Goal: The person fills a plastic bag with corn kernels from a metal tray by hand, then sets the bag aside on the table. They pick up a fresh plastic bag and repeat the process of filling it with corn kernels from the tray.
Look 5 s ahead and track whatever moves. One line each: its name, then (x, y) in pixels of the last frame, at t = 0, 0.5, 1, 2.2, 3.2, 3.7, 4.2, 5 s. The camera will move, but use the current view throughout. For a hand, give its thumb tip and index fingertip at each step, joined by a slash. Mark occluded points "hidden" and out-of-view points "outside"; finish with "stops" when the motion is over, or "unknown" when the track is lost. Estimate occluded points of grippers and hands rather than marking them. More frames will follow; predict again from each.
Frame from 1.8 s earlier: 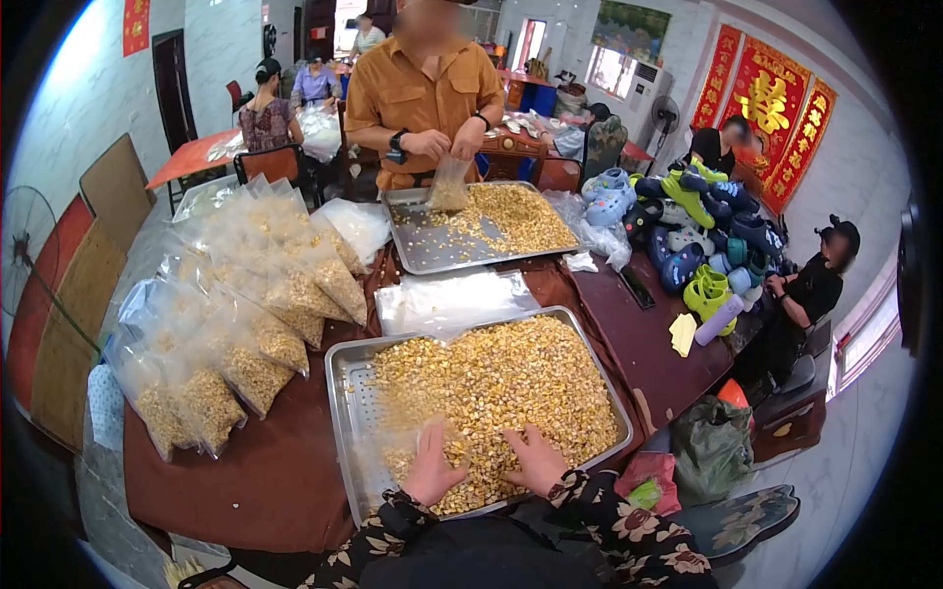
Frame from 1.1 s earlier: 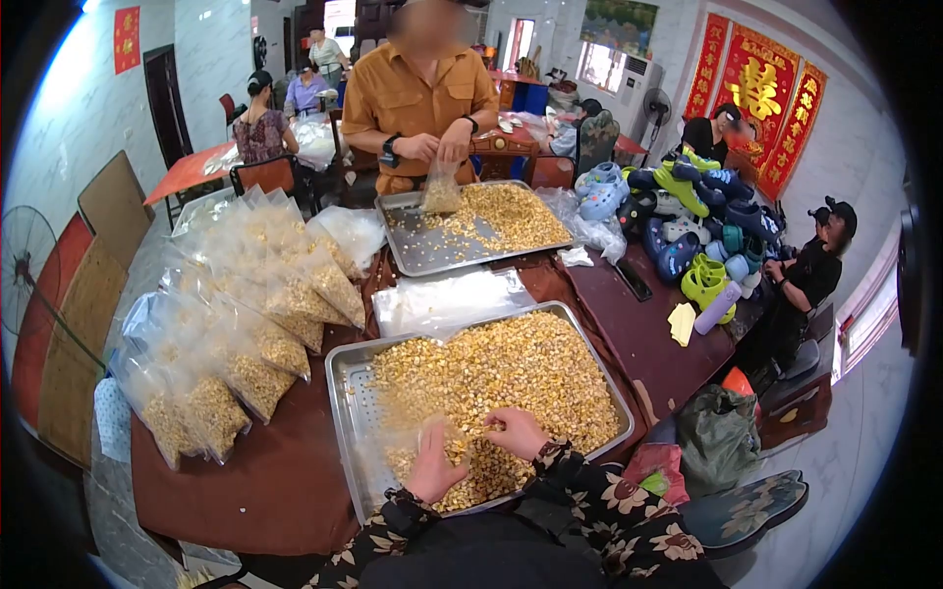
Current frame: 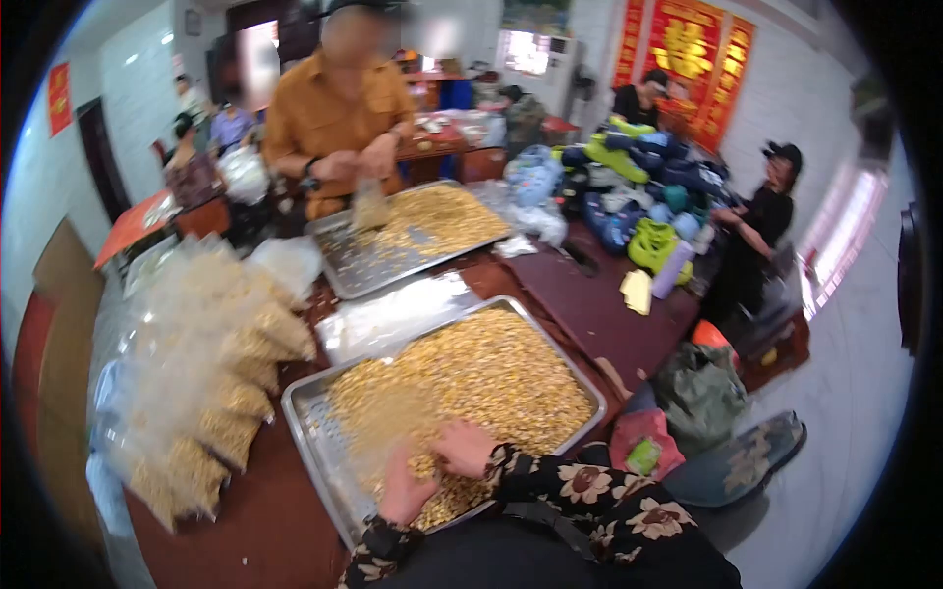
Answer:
clear plastic bag partly filled with corn: (386, 439) (412, 434) (404, 443) (368, 470) (383, 466) (381, 468) stops
left hand: (439, 482)/(411, 441) (434, 478)/(404, 439) (428, 478)/(404, 436) (360, 489)/(337, 445) (432, 466)/(409, 428) stops
right hand: (447, 460)/(435, 446) (427, 445)/(426, 439) (414, 461)/(413, 463) (391, 452)/(375, 445) (465, 468)/(454, 436) (446, 436)/(444, 431) (433, 463)/(427, 457) (458, 461)/(451, 438)

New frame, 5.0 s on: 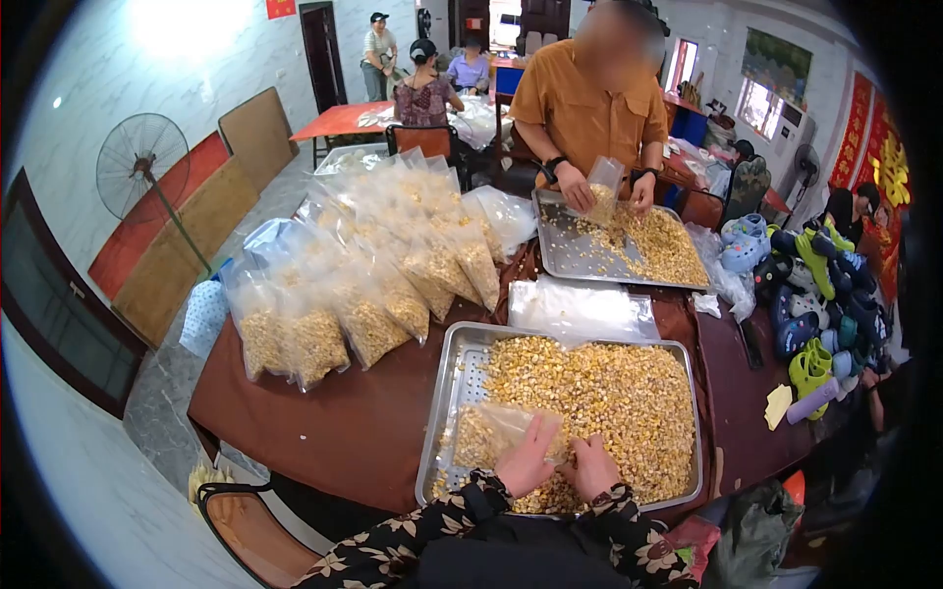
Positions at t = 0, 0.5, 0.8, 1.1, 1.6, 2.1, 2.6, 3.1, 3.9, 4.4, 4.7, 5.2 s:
right hand: (567, 468)/(576, 444) (577, 435)/(575, 434) (560, 434)/(561, 426) (594, 386)/(602, 366) (591, 390)/(591, 381) (578, 424)/(569, 426) (567, 431)/(563, 412) (595, 415)/(599, 399) (586, 416)/(585, 407) (591, 434)/(596, 415) (587, 427)/(588, 420) (576, 428)/(576, 415)

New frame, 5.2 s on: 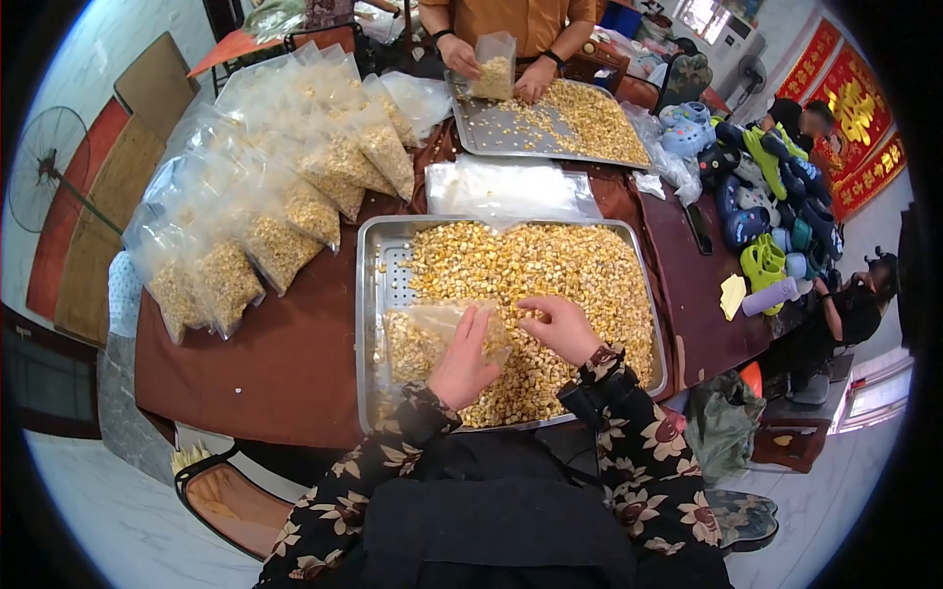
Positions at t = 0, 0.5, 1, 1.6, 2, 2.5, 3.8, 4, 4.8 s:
right hand: (523, 327)/(520, 310) (535, 357)/(536, 335) (505, 340)/(504, 329) (528, 327)/(528, 297) (532, 342)/(529, 328) (508, 334)/(502, 320) (507, 342)/(505, 325) (545, 327)/(546, 309) (566, 335)/(568, 322)

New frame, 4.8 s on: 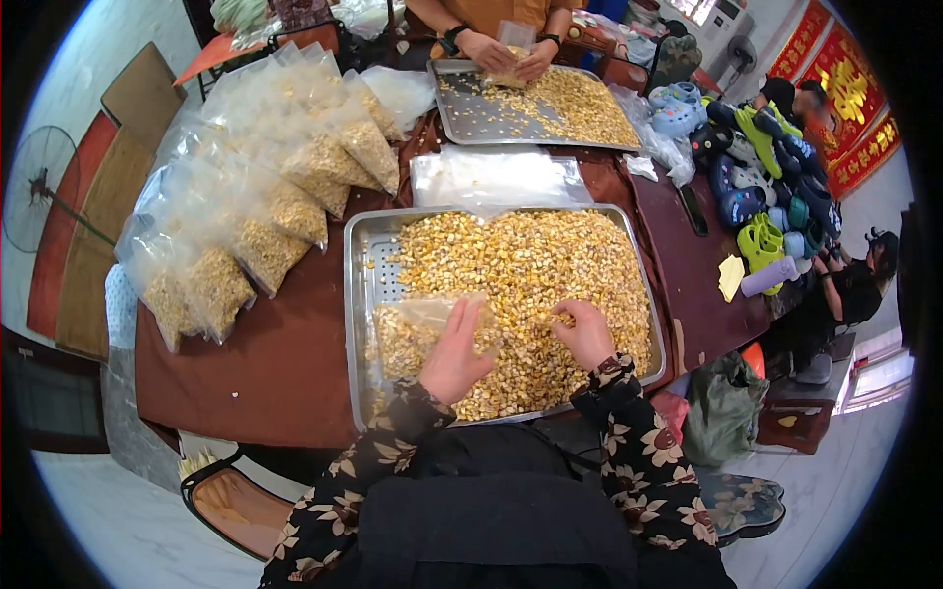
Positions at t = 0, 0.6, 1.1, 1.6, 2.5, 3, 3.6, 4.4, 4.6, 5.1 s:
clear plastic bag partly filled with corn: (421, 335) (421, 334) (421, 332) (420, 333) (389, 309) (433, 329) (429, 335) (422, 345) stops
right hand: (558, 324)/(560, 310) (525, 325)/(519, 304) (583, 358)/(598, 324) (539, 331)/(541, 315) (528, 337)/(523, 322) (510, 372)/(499, 336) (521, 335)/(518, 325) (487, 239)/(497, 222) (495, 266)/(503, 247) (532, 316)/(530, 284)

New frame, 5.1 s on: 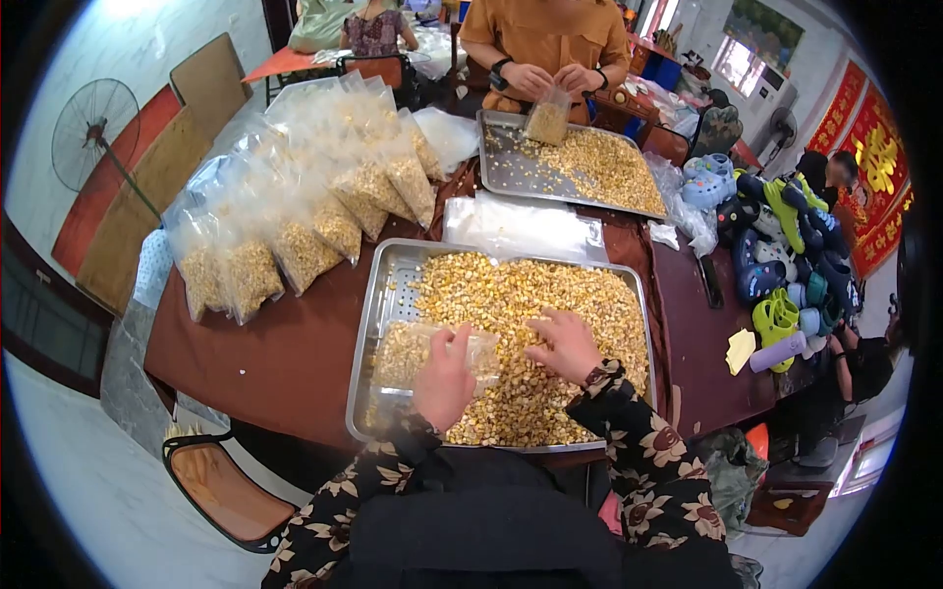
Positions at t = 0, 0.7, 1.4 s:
left hand: (465, 373)/(472, 337) (477, 349)/(466, 354) (460, 347)/(451, 346)
right hand: (527, 353)/(530, 325) (532, 341)/(530, 345) (464, 366)/(466, 364)

